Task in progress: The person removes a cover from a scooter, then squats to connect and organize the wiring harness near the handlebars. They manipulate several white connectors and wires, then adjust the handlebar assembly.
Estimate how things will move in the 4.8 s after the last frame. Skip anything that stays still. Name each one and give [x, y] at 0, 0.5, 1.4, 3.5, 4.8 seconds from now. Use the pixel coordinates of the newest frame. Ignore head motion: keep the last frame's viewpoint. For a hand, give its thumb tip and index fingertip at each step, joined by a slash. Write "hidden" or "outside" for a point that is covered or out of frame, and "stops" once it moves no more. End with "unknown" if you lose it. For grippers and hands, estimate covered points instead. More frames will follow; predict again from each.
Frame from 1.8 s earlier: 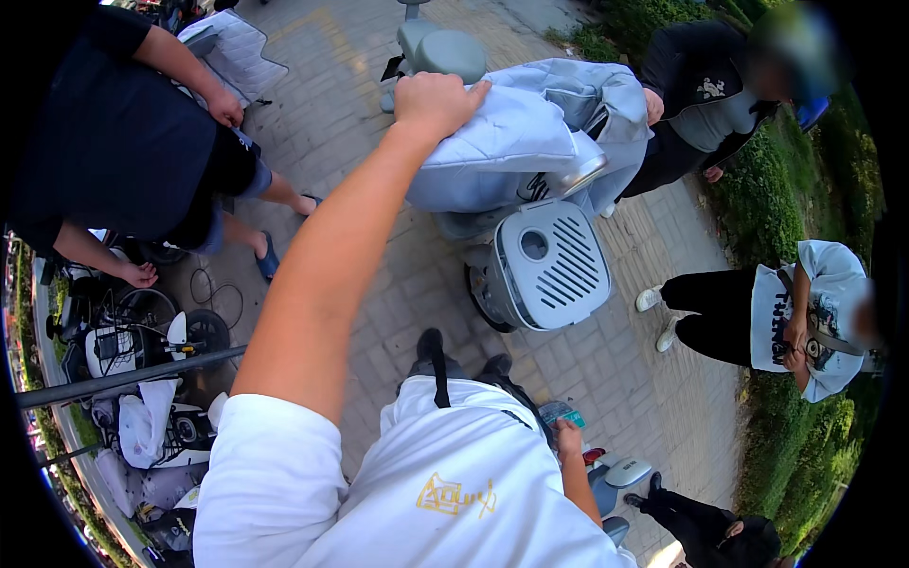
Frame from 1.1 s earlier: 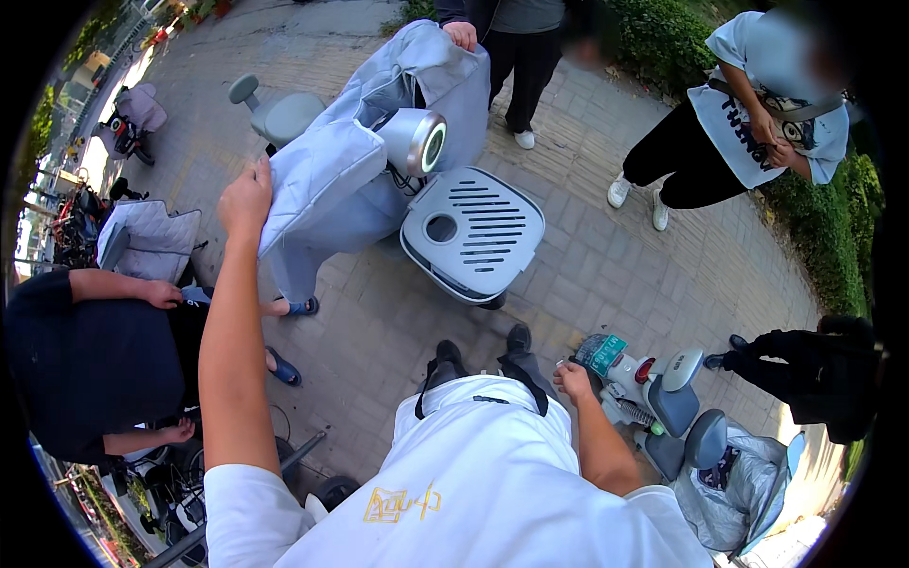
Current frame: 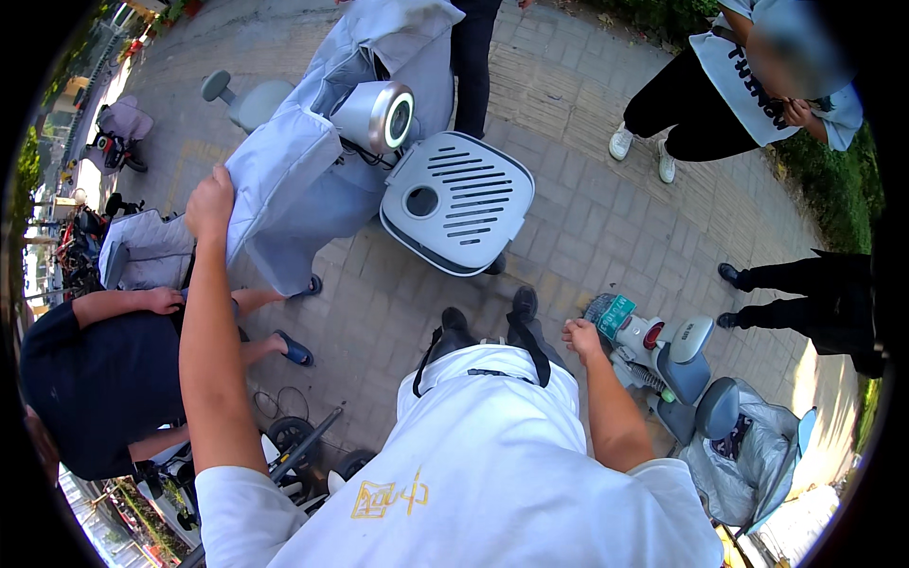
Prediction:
gray electric scooter with basket and fabric cover: [372, 153] [374, 152] [383, 159] [291, 221] [320, 191]
left hand: [218, 165]/[216, 183] [210, 170]/[206, 187] [220, 175]/[212, 178] [249, 161]/[245, 161] [245, 163]/[235, 165]
right hand: [566, 321]/[563, 327] [559, 321]/[555, 325] [585, 286]/[582, 292] [483, 408]/[485, 408] [487, 430]/[486, 430]

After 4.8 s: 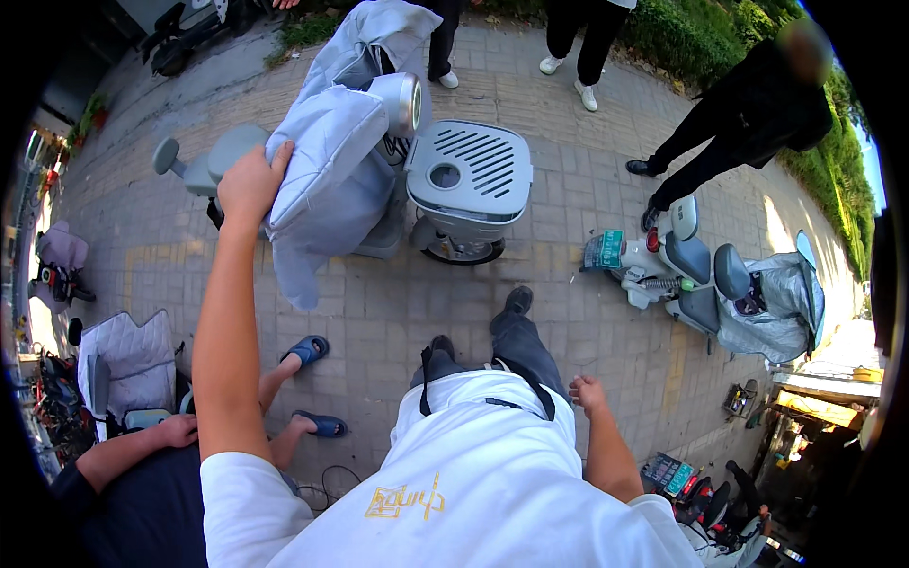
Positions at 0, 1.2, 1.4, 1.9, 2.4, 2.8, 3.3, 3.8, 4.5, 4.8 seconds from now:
gray electric scooter with basket and fabric cover: [376, 163] [378, 159] [387, 152] [410, 121] [419, 125] [411, 137] [401, 157] [405, 144] stops
left hand: [292, 144]/[263, 164] [229, 203]/[197, 204] [244, 200]/[209, 199] [275, 165]/[233, 178] [329, 114]/[291, 129] [315, 125]/[277, 142] [299, 166]/[271, 176] [310, 157]/[278, 167] stops
right hand: [575, 376]/[572, 380] [604, 245]/[601, 251] [610, 251]/[608, 256] [582, 184]/[582, 190] [573, 156]/[574, 162] [597, 165]/[596, 172] [593, 157]/[593, 164] [590, 146]/[590, 153] [591, 150]/[591, 156] [593, 152]/[594, 158]

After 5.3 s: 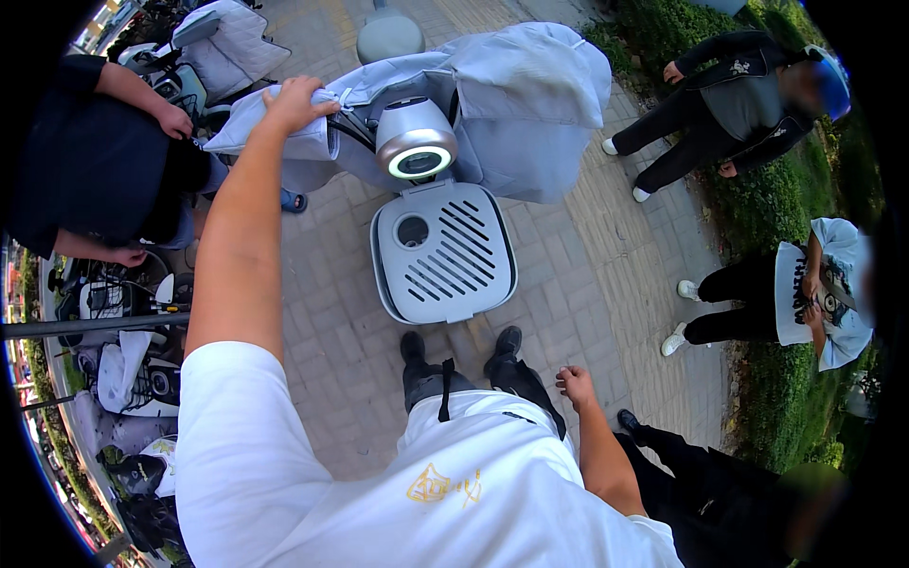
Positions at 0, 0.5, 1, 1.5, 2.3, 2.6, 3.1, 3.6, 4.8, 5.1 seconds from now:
left hand: [335, 109]/[320, 91] [336, 112]/[322, 93] [335, 102]/[306, 77] [326, 106]/[298, 80] [324, 111]/[296, 84] [325, 111]/[296, 85] [327, 108]/[302, 80] [303, 116]/[281, 97] [361, 428]/[358, 427] [332, 433]/[330, 433]

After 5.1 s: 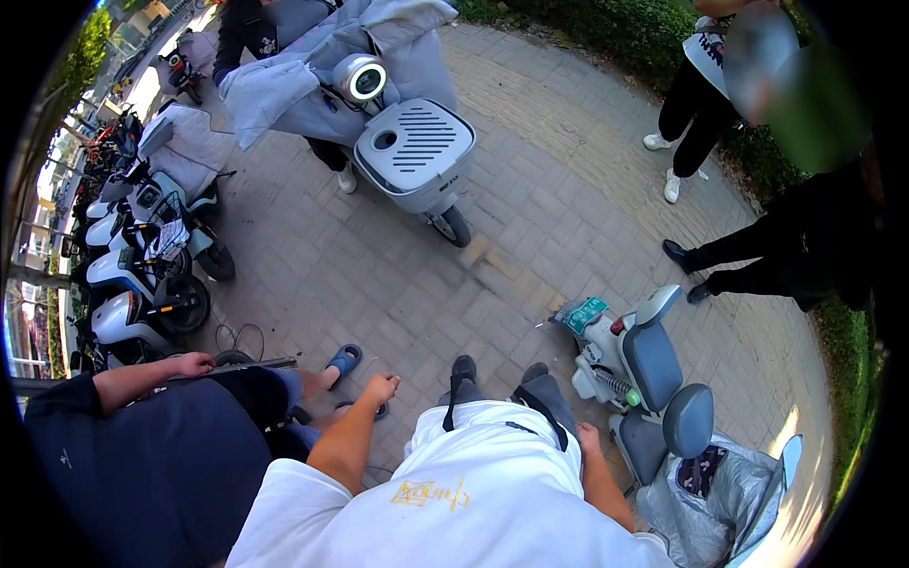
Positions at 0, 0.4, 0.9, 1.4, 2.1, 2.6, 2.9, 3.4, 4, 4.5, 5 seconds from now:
left hand: [399, 376]/[398, 383] [437, 374]/[433, 377] [448, 387]/[441, 387] [450, 392]/[443, 391] [456, 411]/[451, 419] [448, 409]/[437, 417] [428, 405]/[424, 411] [418, 420]/[407, 417] [451, 491]/[440, 483] [557, 500]/[564, 470] [533, 499]/[524, 488]
right hand: [573, 425]/[571, 424] [587, 424]/[583, 424] [591, 413]/[586, 413] [592, 410]/[587, 411] [585, 414]/[581, 416] [586, 432]/[583, 430] [553, 478]/[551, 476] [511, 524]/[512, 521] [473, 560]/[472, 554] outside/[470, 560] outside

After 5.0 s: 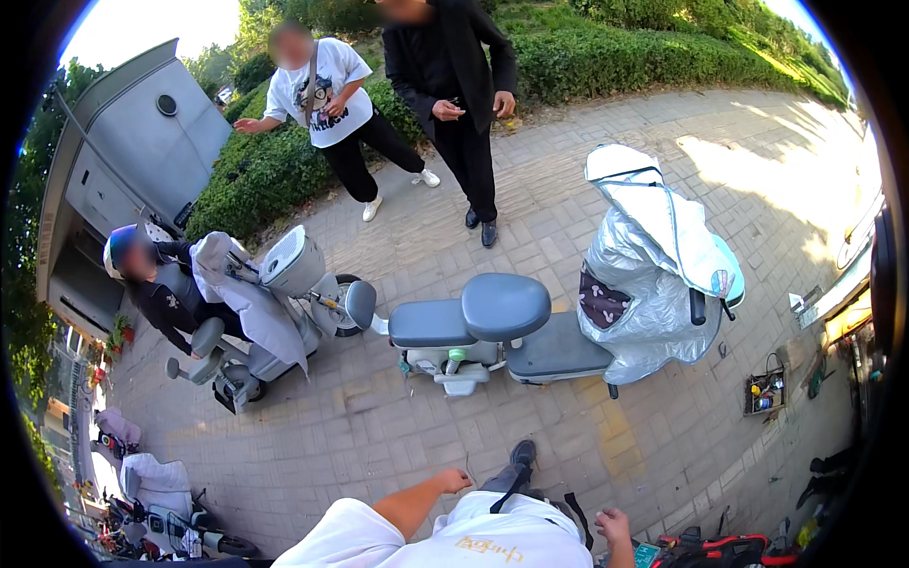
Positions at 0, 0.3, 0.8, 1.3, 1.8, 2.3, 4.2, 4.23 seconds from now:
left hand: [473, 481]/[467, 481] [479, 450]/[475, 453] [536, 439]/[529, 441] [569, 495]/[560, 492] [613, 475]/[599, 478] [672, 403]/[656, 403] [853, 414]/[851, 410] [854, 417]/[853, 414]
right hand: [598, 515]/[601, 512] [610, 511]/[613, 508] [644, 509]/[638, 512] [685, 508]/[677, 515] [697, 510]/[687, 518] [690, 515]/[678, 521] unknown

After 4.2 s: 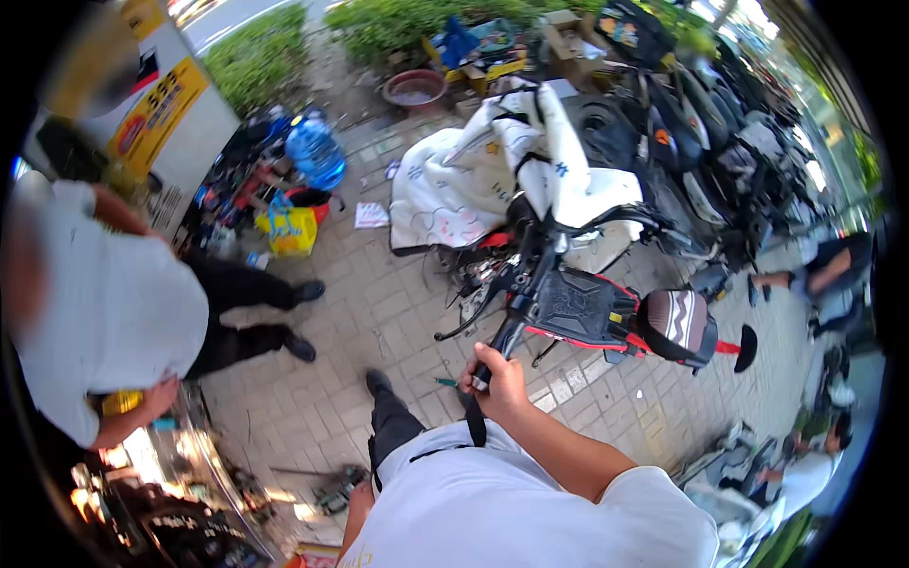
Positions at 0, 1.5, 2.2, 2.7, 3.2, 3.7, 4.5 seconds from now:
left hand: [378, 490]/[377, 492] [509, 358]/[516, 336] [520, 364]/[524, 354] [420, 399]/[429, 387] [300, 393]/[298, 390] [313, 393]/[312, 375] [355, 290]/[354, 280]
right hand: [476, 346]/[475, 361] [473, 307]/[453, 309] [488, 325]/[467, 322] [507, 342]/[491, 340] [529, 377]/[492, 331] [461, 384]/[449, 382] [386, 410]/[386, 412]

